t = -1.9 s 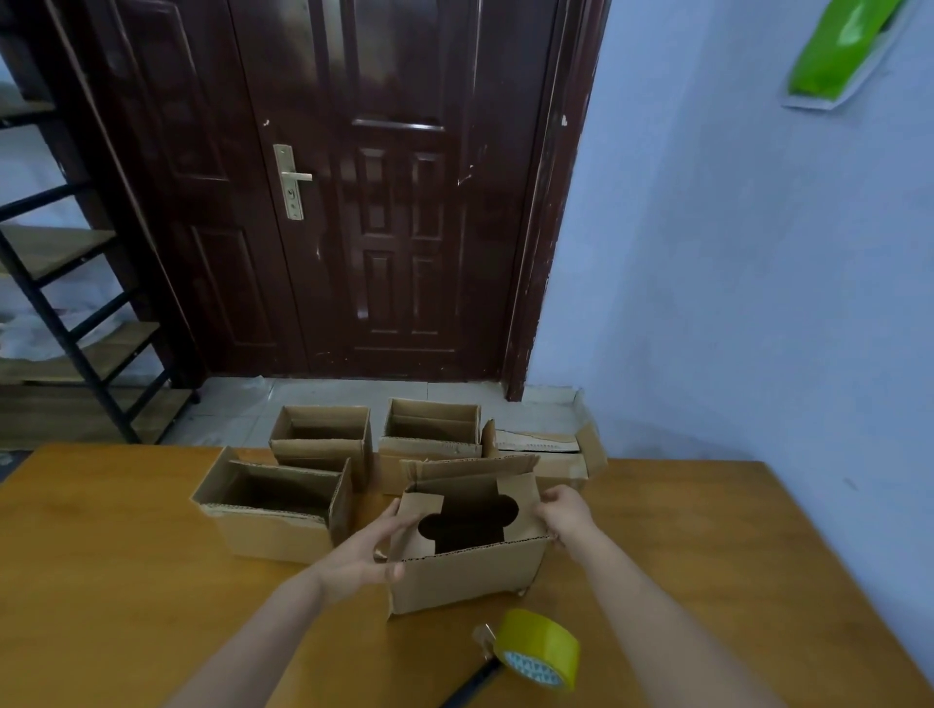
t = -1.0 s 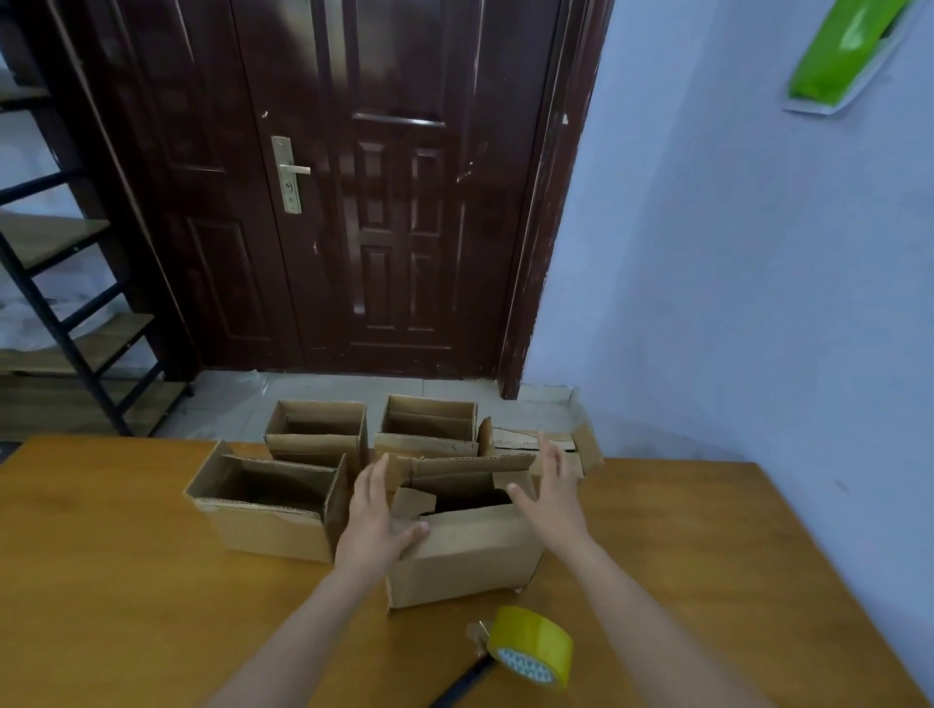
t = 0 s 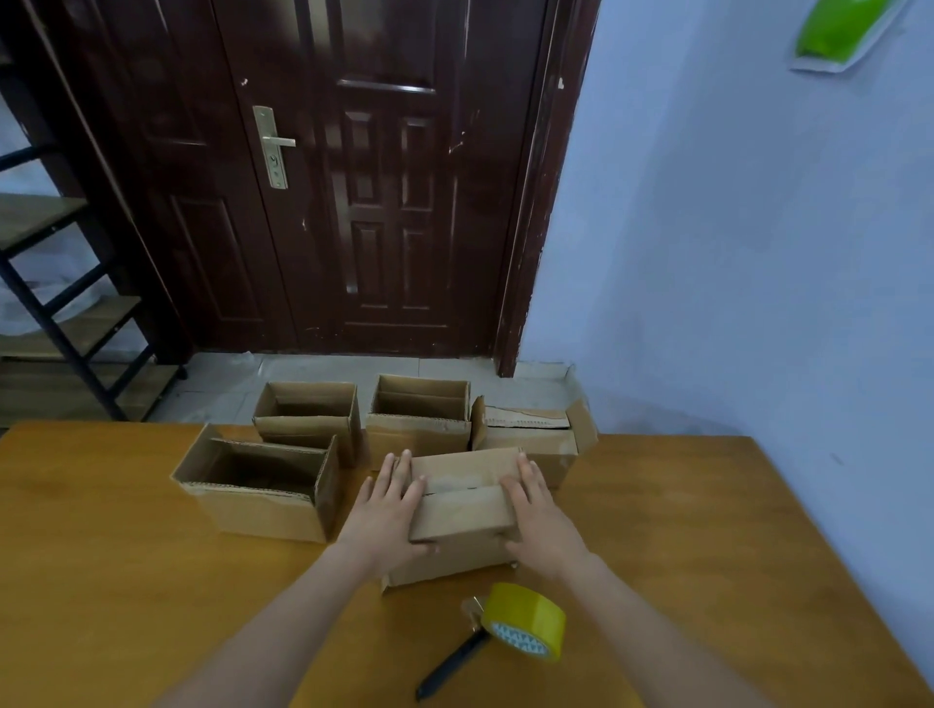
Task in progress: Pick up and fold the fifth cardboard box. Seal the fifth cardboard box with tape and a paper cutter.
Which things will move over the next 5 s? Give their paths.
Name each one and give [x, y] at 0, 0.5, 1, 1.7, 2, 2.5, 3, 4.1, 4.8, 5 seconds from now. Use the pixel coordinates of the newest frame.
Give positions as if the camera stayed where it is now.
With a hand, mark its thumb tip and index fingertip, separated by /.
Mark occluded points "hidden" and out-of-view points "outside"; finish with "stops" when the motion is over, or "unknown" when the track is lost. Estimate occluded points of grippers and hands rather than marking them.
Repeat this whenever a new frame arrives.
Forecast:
cardboard box with white shipping label: [458, 517] [439, 519] [452, 544] [458, 534] [457, 536] [457, 536] [450, 537] [459, 533] stops
yellow roll of packing tape: [522, 622] [522, 622] [522, 622] [510, 618] [511, 619] [540, 603] [518, 542] [541, 465] [623, 475] [608, 484]
left hand: [439, 539]/[424, 465] [422, 541]/[417, 462] [440, 575]/[432, 494] [433, 553]/[439, 489] [430, 555]/[438, 490] [429, 555]/[439, 489] [427, 510]/[451, 508] [418, 495]/[422, 494] [421, 500]/[431, 492] [422, 494]/[411, 479]
right hand: [498, 535]/[499, 473] [480, 540]/[486, 467] [505, 563]/[501, 493] [518, 576]/[533, 585] [491, 599]/[514, 575] [523, 575]/[534, 560] [519, 510]/[531, 526] [489, 469]/[518, 459] [565, 493]/[577, 459] [567, 480]/[583, 471]

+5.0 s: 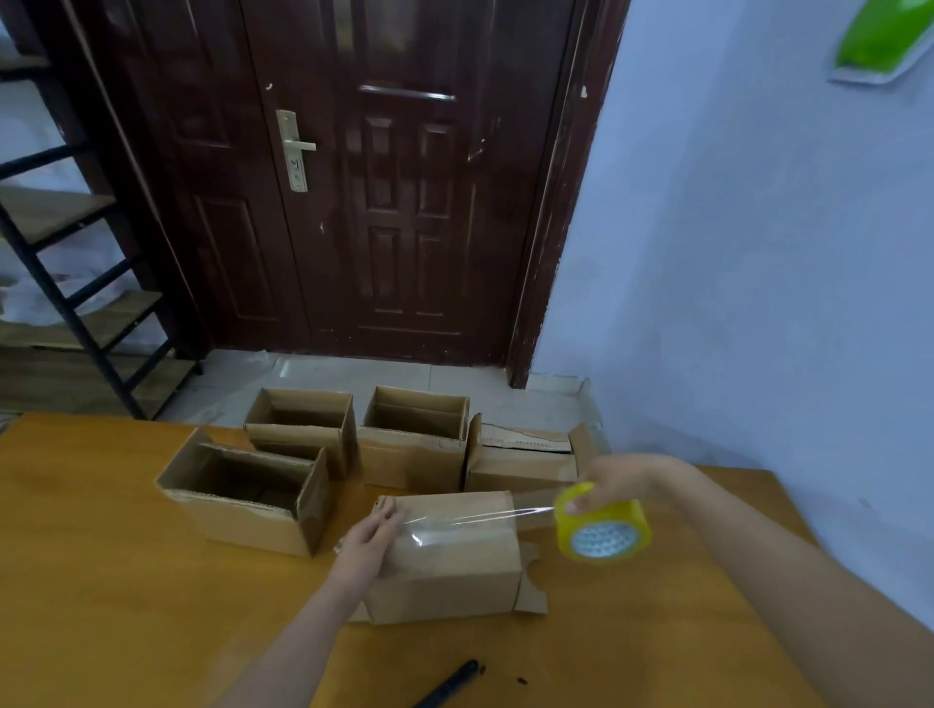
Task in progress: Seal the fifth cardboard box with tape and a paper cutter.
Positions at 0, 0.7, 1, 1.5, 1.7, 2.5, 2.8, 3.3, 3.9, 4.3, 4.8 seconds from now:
yellow roll of packing tape: [601, 524] [625, 515] [601, 520] [580, 535] [570, 548] [563, 551] [554, 550] [551, 553] [551, 559] [547, 554] [545, 554]
left hand: [405, 517]/[398, 499] [378, 526]/[397, 537] [355, 527]/[359, 539] [350, 531]/[336, 556] [351, 530]/[344, 553] [350, 556]/[366, 545] [368, 545]/[385, 547] [367, 546]/[364, 542] [469, 522]/[440, 480] [534, 545]/[532, 505] [470, 535]/[452, 485]
right hand: [559, 514]/[579, 504] [576, 513]/[596, 487] [552, 515]/[573, 488] [534, 530]/[557, 504] [525, 543]/[553, 525] [524, 542]/[543, 512] [518, 546]/[535, 517] [516, 549]/[529, 530] [515, 543]/[532, 523] [519, 542]/[528, 529] [524, 537]/[536, 520]

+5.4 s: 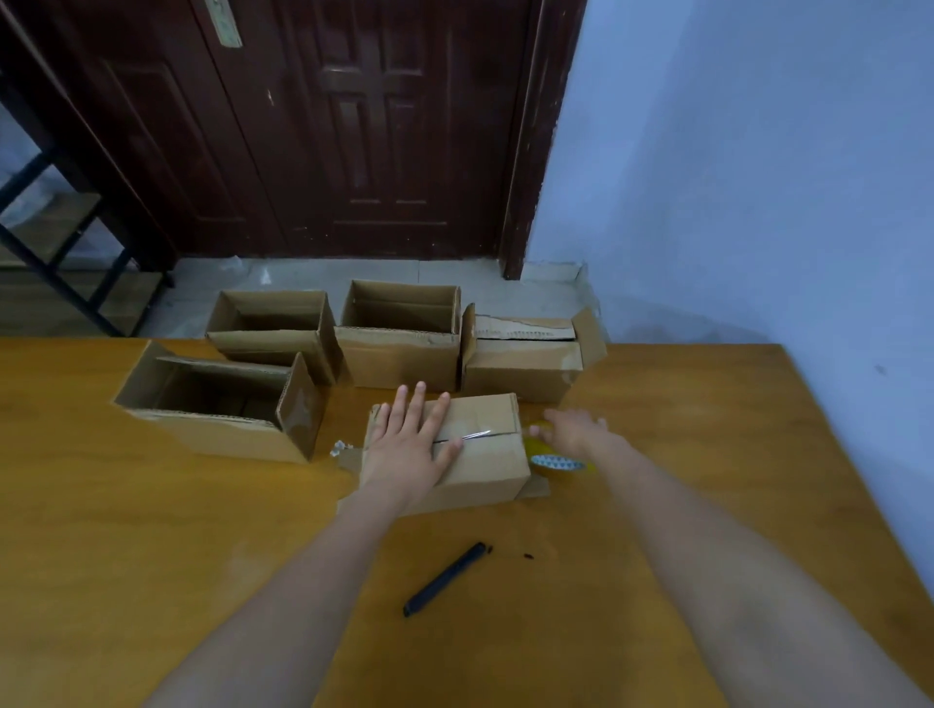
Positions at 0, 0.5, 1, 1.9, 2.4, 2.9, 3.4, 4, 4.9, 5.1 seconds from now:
black paper cutter: [444, 578] [444, 578] [435, 588] [563, 466] [562, 458] [563, 469] [565, 520] [499, 564] [508, 570] [508, 570]
left hand: [459, 434]/[443, 385] [474, 471]/[450, 395] [466, 468]/[449, 396] [519, 456]/[533, 415] [514, 458]/[530, 415] [514, 459]/[530, 418] [512, 457]/[531, 408] [512, 454]/[515, 395] stops
right hand: [529, 426]/[544, 417] [536, 489]/[544, 512] [465, 575]/[452, 559] [564, 468]/[584, 488] [560, 457]/[577, 471] [566, 473]/[587, 486] [570, 522]/[580, 544] [520, 577]/[516, 558] [538, 419]/[532, 413] [548, 421]/[544, 422]

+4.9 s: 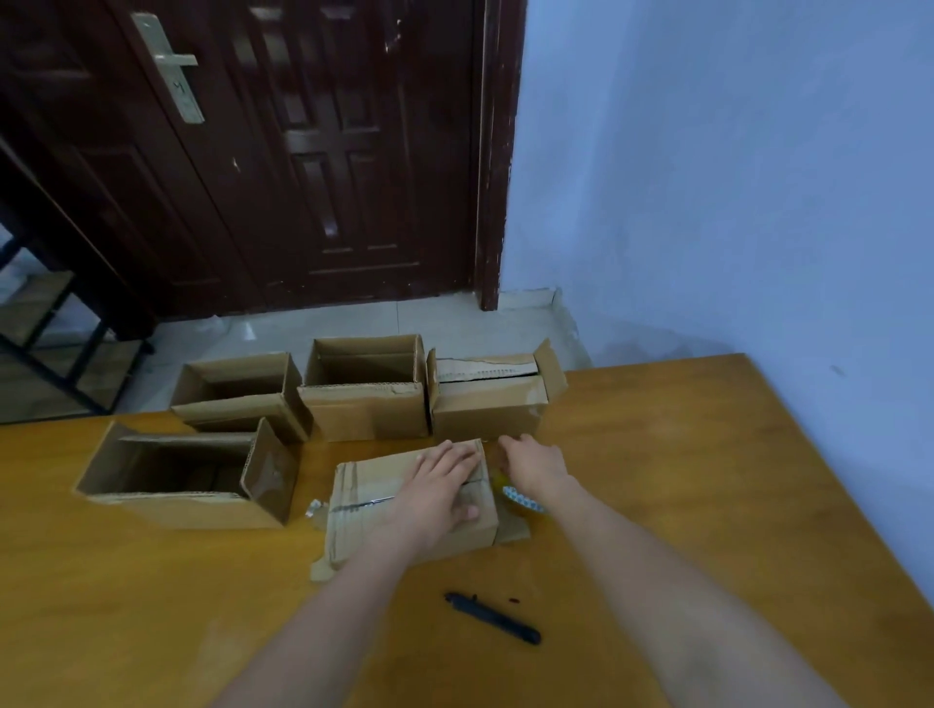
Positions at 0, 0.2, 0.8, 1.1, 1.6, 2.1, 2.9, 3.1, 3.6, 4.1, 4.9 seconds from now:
cardboard box with white shipping label: [412, 504] [410, 503] [410, 508] [411, 508] [407, 513] [406, 508] [414, 517] [418, 530] [453, 539] [443, 532] [414, 500]
yellow roll of packing tape: [524, 489] [536, 495] [580, 521] [591, 565] [587, 575] stops
left hand: [478, 500]/[479, 441] [476, 501]/[478, 443] [477, 503]/[477, 444] [479, 504]/[475, 442] [394, 486]/[360, 445] [376, 485]/[331, 490] [334, 491]/[328, 490] [310, 486]/[336, 504] [388, 521]/[368, 501] [347, 496]/[358, 501] [329, 483]/[316, 501]
right hand: [509, 457]/[504, 451] [519, 458]/[516, 460] [569, 508]/[572, 501] [568, 582]/[551, 566] [503, 490]/[516, 475] [429, 471]/[470, 462] [470, 459]/[473, 470] [511, 445]/[488, 481] [519, 498]/[519, 481] [531, 515]/[525, 493] [488, 459]/[507, 484]

